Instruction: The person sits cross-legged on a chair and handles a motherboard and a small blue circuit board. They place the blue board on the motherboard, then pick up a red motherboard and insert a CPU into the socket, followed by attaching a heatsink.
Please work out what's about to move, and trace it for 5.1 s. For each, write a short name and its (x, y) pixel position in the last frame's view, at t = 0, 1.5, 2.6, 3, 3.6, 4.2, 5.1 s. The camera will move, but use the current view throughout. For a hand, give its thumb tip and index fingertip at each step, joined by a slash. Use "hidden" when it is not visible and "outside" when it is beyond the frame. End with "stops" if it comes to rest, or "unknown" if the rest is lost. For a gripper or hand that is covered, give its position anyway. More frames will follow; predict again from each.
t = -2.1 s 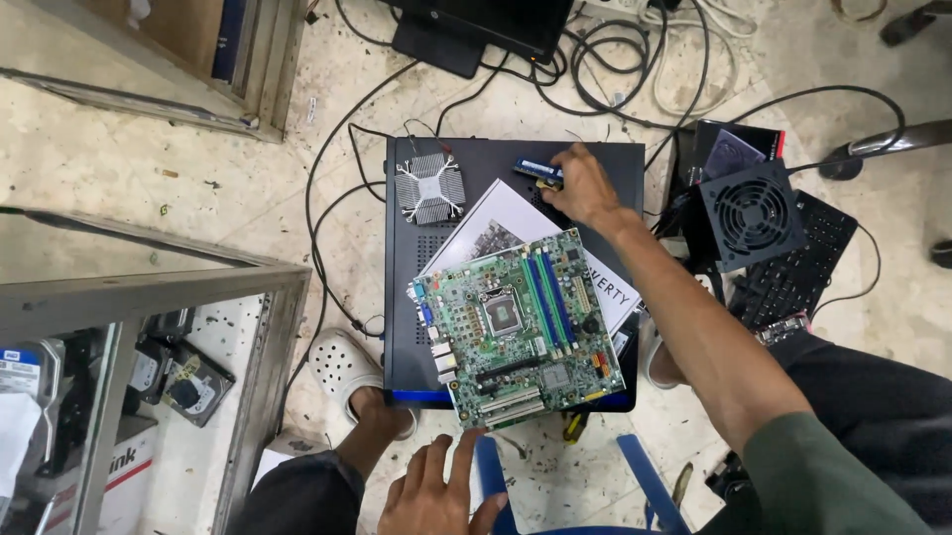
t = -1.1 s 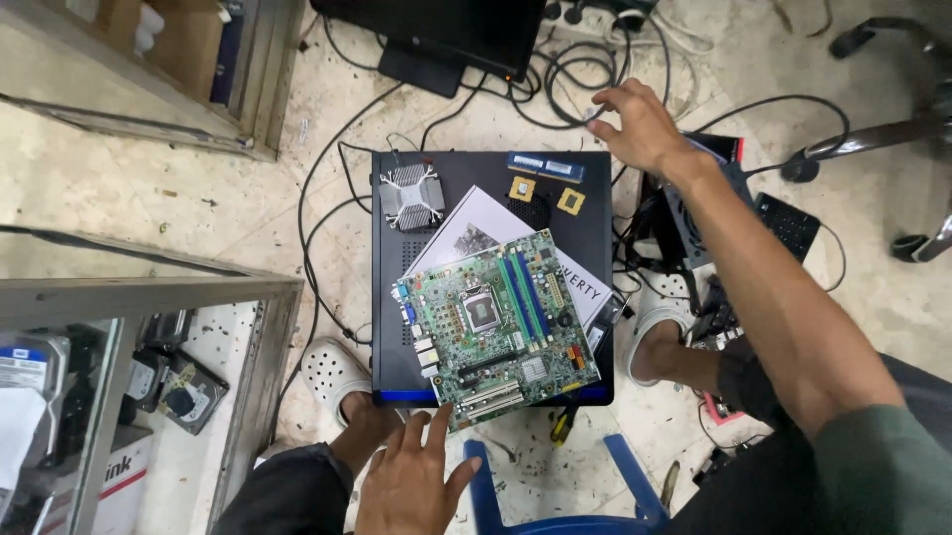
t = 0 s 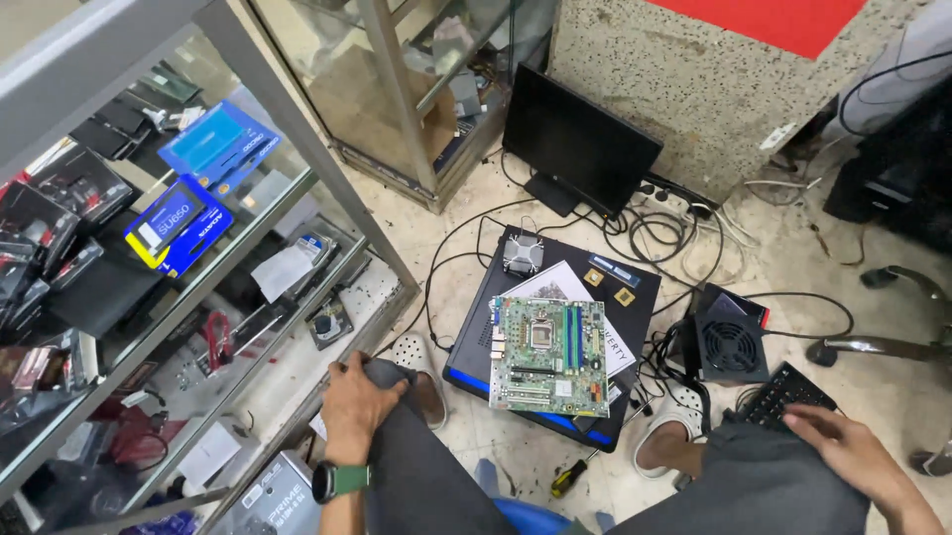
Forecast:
left hand: (408, 380)/(359, 355) (491, 336)/(485, 309) (490, 331)/(483, 305) (493, 329)/(486, 304) (493, 331)/(487, 304) (495, 333)/(485, 309) (513, 334)/(486, 344)
right hand: (787, 416)/(782, 412) (571, 375)/(549, 300) (564, 369)/(545, 300) (581, 371)/(564, 296) (573, 374)/(554, 299) (566, 352)/(578, 298) (598, 372)/(601, 379)

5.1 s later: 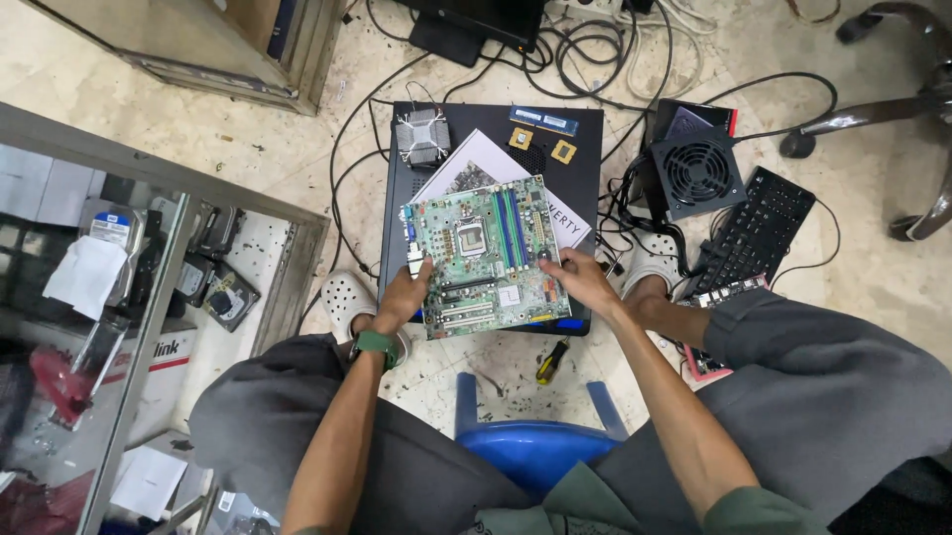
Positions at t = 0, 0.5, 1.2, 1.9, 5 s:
green motherboard: (485, 257) (489, 244) outside outside hidden
black motherboard on red foam: (723, 330) hidden hidden hidden (760, 339)
left hand: (430, 254)/(409, 271) (416, 241)/(407, 246) outside outside unknown
right hand: (545, 265)/(552, 270) (527, 236)/(545, 245) (465, 378)/(433, 365) (583, 419)/(556, 411) (726, 354)/(725, 364)

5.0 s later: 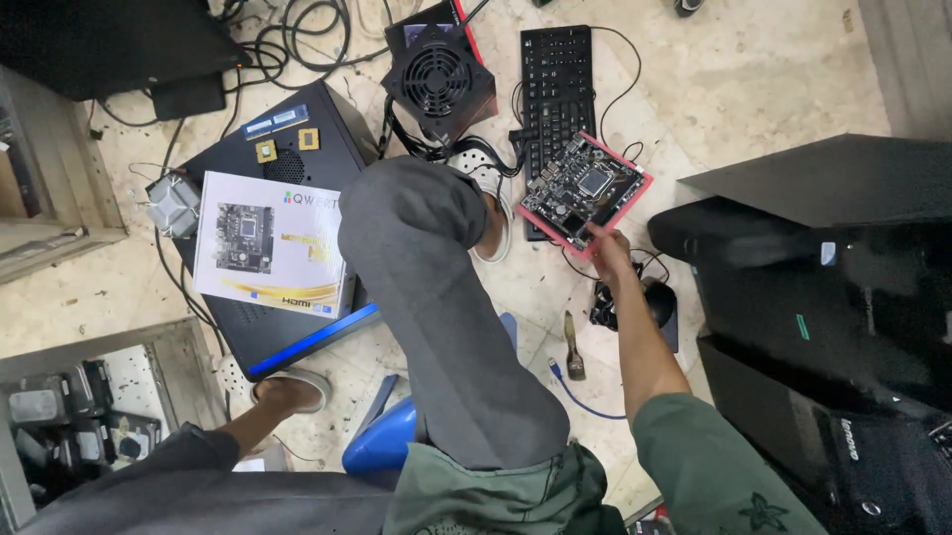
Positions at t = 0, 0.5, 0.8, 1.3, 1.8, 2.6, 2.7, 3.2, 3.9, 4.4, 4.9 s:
black motherboard on red foam: (583, 193) (603, 198) (647, 189) (353, 462) (374, 474) (379, 470) (409, 420) (364, 494) (367, 491) (408, 427) (418, 411)
dark plastic CPU socket cover: (593, 181) (616, 183) (676, 178) (349, 435) (367, 451) (369, 447) (399, 396) (354, 470) (390, 415) (325, 517) (328, 507)
right hand: (584, 221)/(600, 228) (608, 224)/(628, 215) (660, 272)/(677, 230) outside/(386, 459) (357, 523)/(368, 468) (359, 531)/(392, 432) (387, 510)/(404, 456) outside/(279, 521) (318, 514)/(283, 487) (348, 532)/(297, 505) (362, 508)/(280, 491)

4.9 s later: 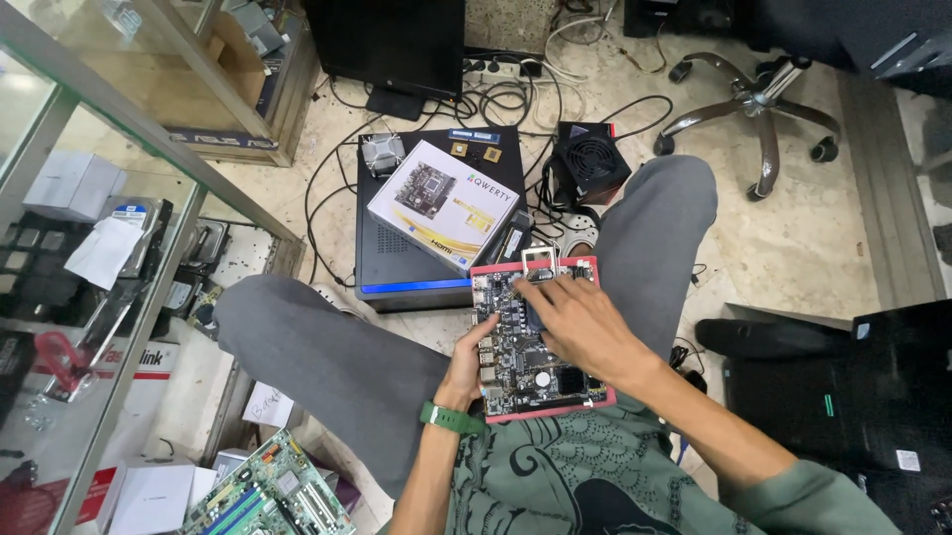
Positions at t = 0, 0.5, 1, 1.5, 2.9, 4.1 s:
black motherboard on red foam: (541, 337) (541, 339) (544, 338) (541, 342) (543, 336) (470, 302)
dark plastic CPU socket cover: (537, 315) (536, 317) (543, 314) (539, 313) (545, 311) (739, 254)
left hand: (483, 315)/(491, 319) (484, 315)/(491, 318) (493, 310)/(505, 318) (487, 321)/(501, 306) (481, 315)/(485, 319) (413, 305)/(427, 289)
right hand: (553, 330)/(519, 284) (550, 331)/(520, 287) (549, 334)/(536, 294) (548, 332)/(526, 282) (553, 332)/(543, 301) (747, 257)/(750, 258)

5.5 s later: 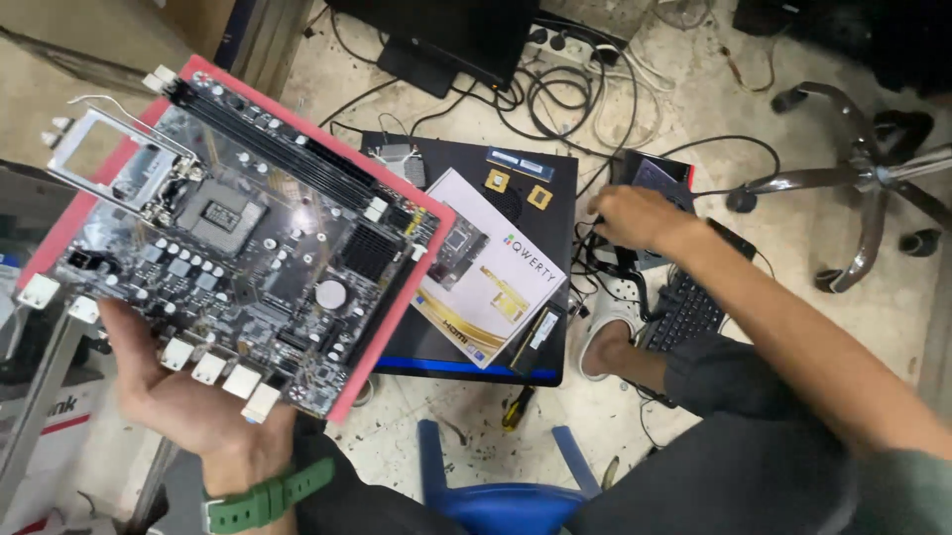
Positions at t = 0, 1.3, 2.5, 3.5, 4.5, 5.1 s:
black motherboard on red foam: (241, 241) (254, 240) (303, 336) (373, 372) outside outside
square CPU chip: (540, 196) (631, 166) outside outside outside outside
left hand: (103, 315)/(104, 299) (118, 327)/(119, 292) (134, 411)/(201, 306) (215, 447)/(261, 341) outside/(518, 493) outside/(540, 499)
right hand: (615, 229)/(588, 214) (638, 180)/(615, 151) outside outside outside outside

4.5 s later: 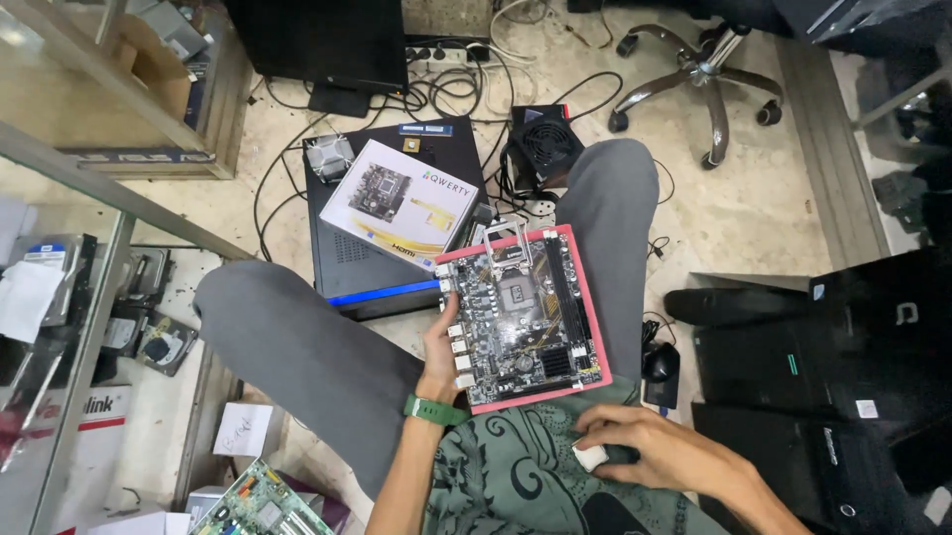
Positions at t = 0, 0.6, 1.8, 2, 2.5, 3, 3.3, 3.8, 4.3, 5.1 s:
black motherboard on red foam: (522, 318) (531, 324) (545, 336) stops
square CPU chip: (591, 455) (589, 450) (550, 311) stops
left hand: (447, 301)/(453, 292) (460, 303)/(471, 292) (479, 298)/(490, 315) (481, 295)/(492, 313) (479, 300)/(492, 310) (477, 304)/(490, 309) (480, 303)/(491, 309) stops
right hand: (598, 478)/(572, 453) (603, 469)/(575, 437) (561, 328)/(549, 283) (560, 328)/(548, 285) (558, 329)/(547, 281) (557, 327)/(547, 280) (558, 328)/(549, 282) stops

